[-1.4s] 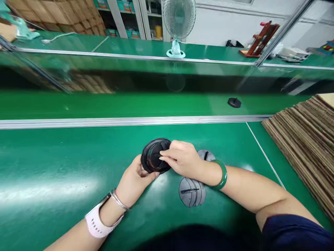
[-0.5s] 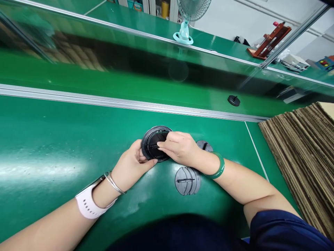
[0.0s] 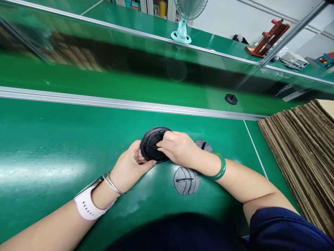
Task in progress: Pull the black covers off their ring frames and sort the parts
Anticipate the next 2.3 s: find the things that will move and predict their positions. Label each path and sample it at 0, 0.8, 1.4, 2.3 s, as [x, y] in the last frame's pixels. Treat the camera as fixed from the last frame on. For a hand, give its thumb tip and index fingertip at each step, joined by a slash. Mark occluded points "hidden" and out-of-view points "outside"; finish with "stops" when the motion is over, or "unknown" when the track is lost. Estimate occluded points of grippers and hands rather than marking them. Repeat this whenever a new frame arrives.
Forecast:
black ring with round cover fitted: [156, 144] [156, 149] [157, 150] [141, 81]
left hand: [159, 161]/[150, 148] [157, 161]/[150, 143] [155, 151]/[151, 145] [151, 98]/[148, 85]
right hand: [159, 147]/[159, 147] [161, 139]/[163, 136] [162, 140]/[167, 139] [159, 137]/[160, 122]

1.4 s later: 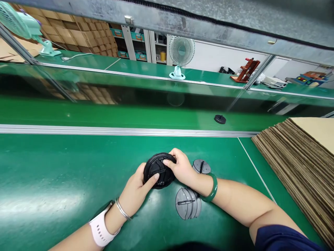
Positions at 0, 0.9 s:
black ring with round cover fitted: [160, 171] [147, 114]
left hand: [158, 172]/[155, 167] [155, 125]/[152, 115]
right hand: [165, 161]/[169, 160] [162, 158]/[163, 145]

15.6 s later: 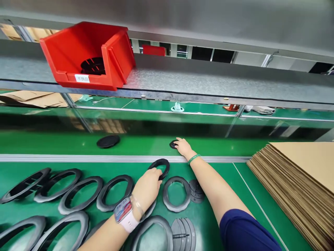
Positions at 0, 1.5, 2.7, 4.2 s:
black round cover: [174, 144] [164, 188] [164, 188] [165, 193]
black ring frame: [159, 169] [164, 188] [163, 187] [167, 191]
left hand: [157, 180]/[161, 179] [165, 202]/[158, 190] [164, 203]/[154, 191] [165, 202]/[157, 193]
right hand: [176, 145]/[174, 144] [166, 190]/[165, 190] [169, 179]/[168, 171] [168, 186]/[172, 182]

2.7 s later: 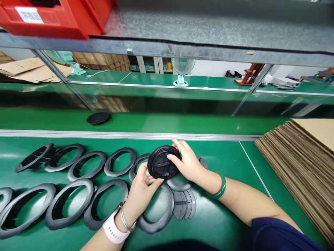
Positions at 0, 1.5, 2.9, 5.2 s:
black round cover: [164, 163] [135, 190] [195, 126] [182, 124]
black ring frame: [164, 162] [153, 177] [197, 126] [182, 125]
left hand: [165, 177]/[155, 165] [165, 175]/[158, 167] outside unknown
right hand: [169, 156]/[168, 148] [169, 161]/[173, 158] [196, 130]/[197, 124] [205, 141]/[204, 137]

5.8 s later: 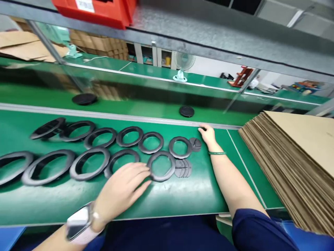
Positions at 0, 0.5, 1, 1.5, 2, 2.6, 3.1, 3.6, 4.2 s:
black ring frame: [151, 143] [151, 143] [145, 143] [161, 134] [166, 138] [166, 137] [169, 138] stops
black round cover: [195, 144] [195, 144] [194, 143] [199, 134] [191, 129] [168, 136] [170, 137] [170, 138] [169, 140]
left hand: [146, 182]/[149, 174] [151, 140]/[152, 140] [164, 145]/[159, 145] [159, 136]/[157, 133] [167, 148]/[161, 143] [169, 146]/[161, 140] [171, 148]/[163, 141] stops
right hand: [199, 129]/[198, 127] [200, 129]/[199, 128] [194, 138]/[194, 138] [197, 136]/[195, 131] [191, 129]/[191, 129] [171, 137]/[170, 137] [172, 139]/[170, 138] [173, 138]/[171, 140] [170, 140]/[170, 140]

